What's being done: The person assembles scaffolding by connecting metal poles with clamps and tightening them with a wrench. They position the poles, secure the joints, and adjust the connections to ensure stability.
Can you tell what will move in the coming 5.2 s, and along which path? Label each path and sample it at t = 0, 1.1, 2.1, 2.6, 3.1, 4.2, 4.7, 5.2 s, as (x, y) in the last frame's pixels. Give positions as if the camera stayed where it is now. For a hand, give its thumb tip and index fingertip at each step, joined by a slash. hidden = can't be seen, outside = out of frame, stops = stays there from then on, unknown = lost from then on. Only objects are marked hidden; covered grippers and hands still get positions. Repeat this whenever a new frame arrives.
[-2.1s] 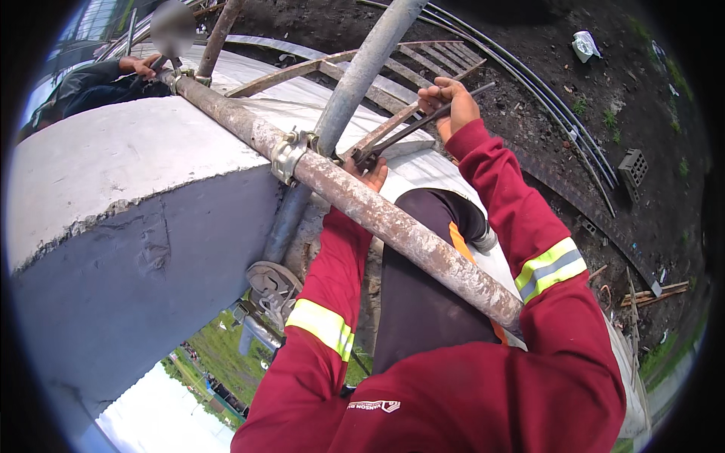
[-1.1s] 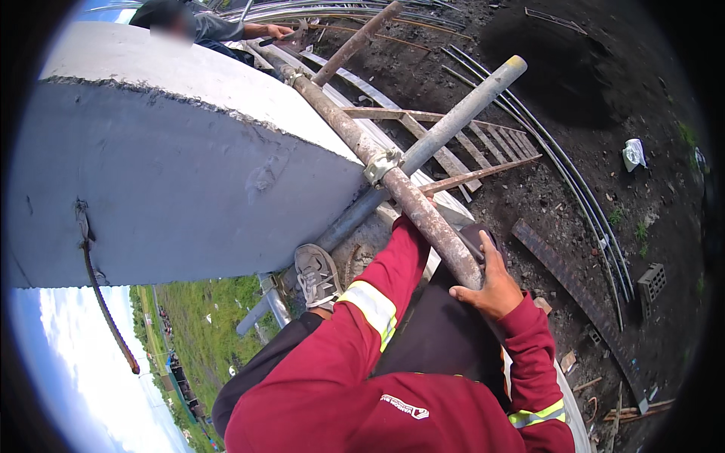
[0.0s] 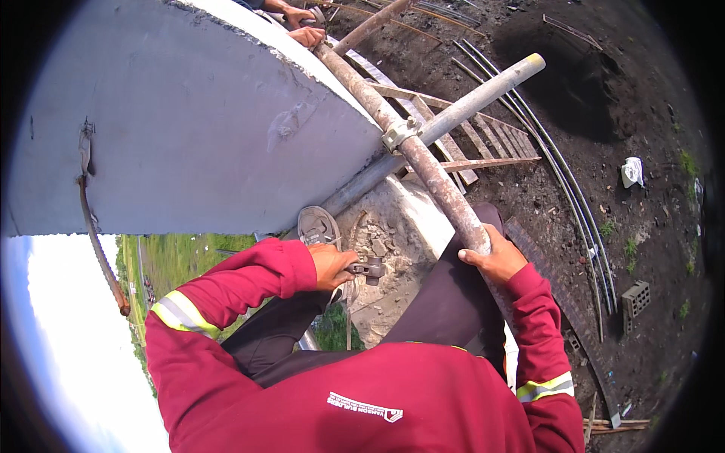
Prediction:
metal ratchet wrench: (362, 268) (321, 291) (322, 288) stops
left hand: (349, 277)/(348, 265) (320, 304)/(313, 295) (322, 301)/(326, 280) (322, 300)/(326, 279) (323, 300)/(323, 281) stops
right hand: (465, 254)/(478, 230) (466, 253)/(475, 231) (467, 252)/(476, 230) (467, 252)/(476, 230) (465, 252)/(476, 230) (384, 206)/(384, 204) (516, 138)/(503, 139) (438, 205)/(454, 179)

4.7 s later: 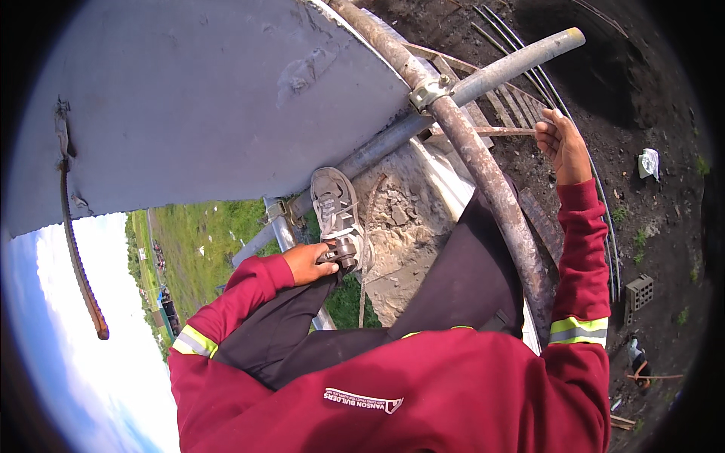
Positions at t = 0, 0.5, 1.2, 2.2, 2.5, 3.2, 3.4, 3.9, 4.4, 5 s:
metal ratchet wrench: (335, 255) (335, 253) (335, 254) (308, 235) (306, 229) (312, 232) (318, 233) (321, 241) (329, 241) (330, 242)
left hand: (336, 268)/(334, 251) (335, 269)/(333, 255) (334, 269)/(335, 251) (312, 246)/(304, 241) (310, 239)/(305, 229) (318, 248)/(312, 233) (321, 249)/(314, 231) (323, 255)/(313, 251) (333, 258)/(330, 248) (333, 258)/(324, 248)
right hand: (558, 113)/(542, 111) (469, 175)/(485, 147) (469, 175)/(482, 147) (445, 166)/(462, 149) (440, 160)/(460, 146) (441, 162)/(458, 151) (442, 161)/(454, 153) (452, 166)/(462, 146) (460, 167)/(472, 154) (462, 169)/(471, 163)

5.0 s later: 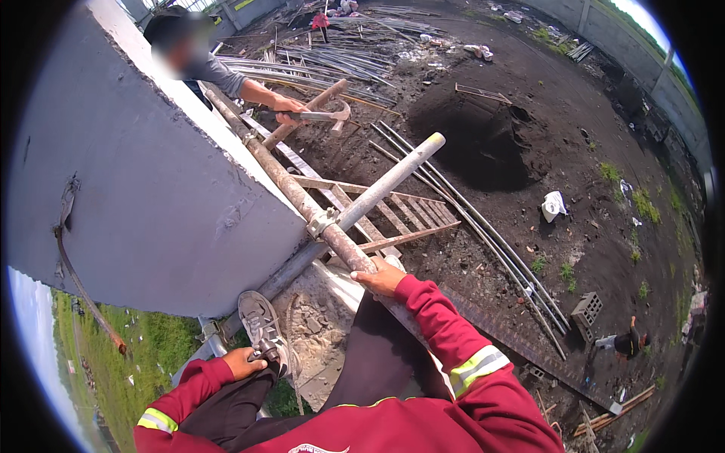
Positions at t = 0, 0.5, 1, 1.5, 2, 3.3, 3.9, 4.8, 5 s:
right hand: (352, 276)/(362, 270) (369, 293)/(378, 295) (384, 312)/(390, 304) (382, 310)/(388, 302) (388, 311)/(390, 312) (388, 309)/(391, 311) (388, 310)/(392, 311) (390, 305)/(394, 305) (392, 305)/(395, 305)

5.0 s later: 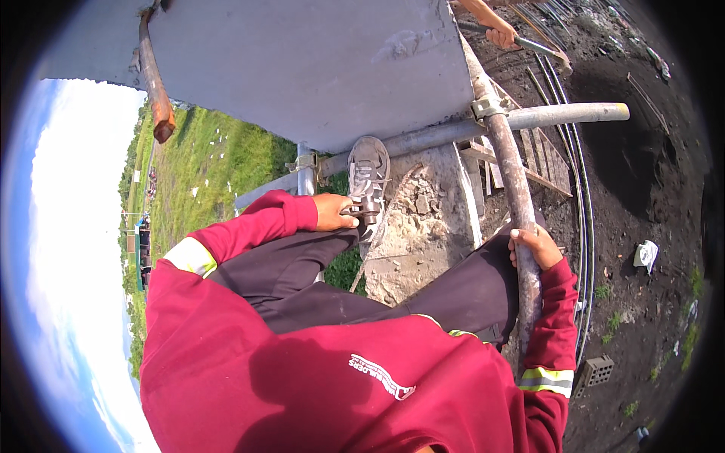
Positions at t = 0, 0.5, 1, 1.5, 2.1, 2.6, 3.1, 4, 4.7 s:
right hand: (515, 234)/(515, 236) (514, 234)/(514, 234) (515, 233)/(515, 235) (516, 232)/(516, 235) (520, 225)/(516, 232) (519, 226)/(514, 232) (517, 226)/(512, 229) (522, 222)/(509, 229) (534, 207)/(508, 219)

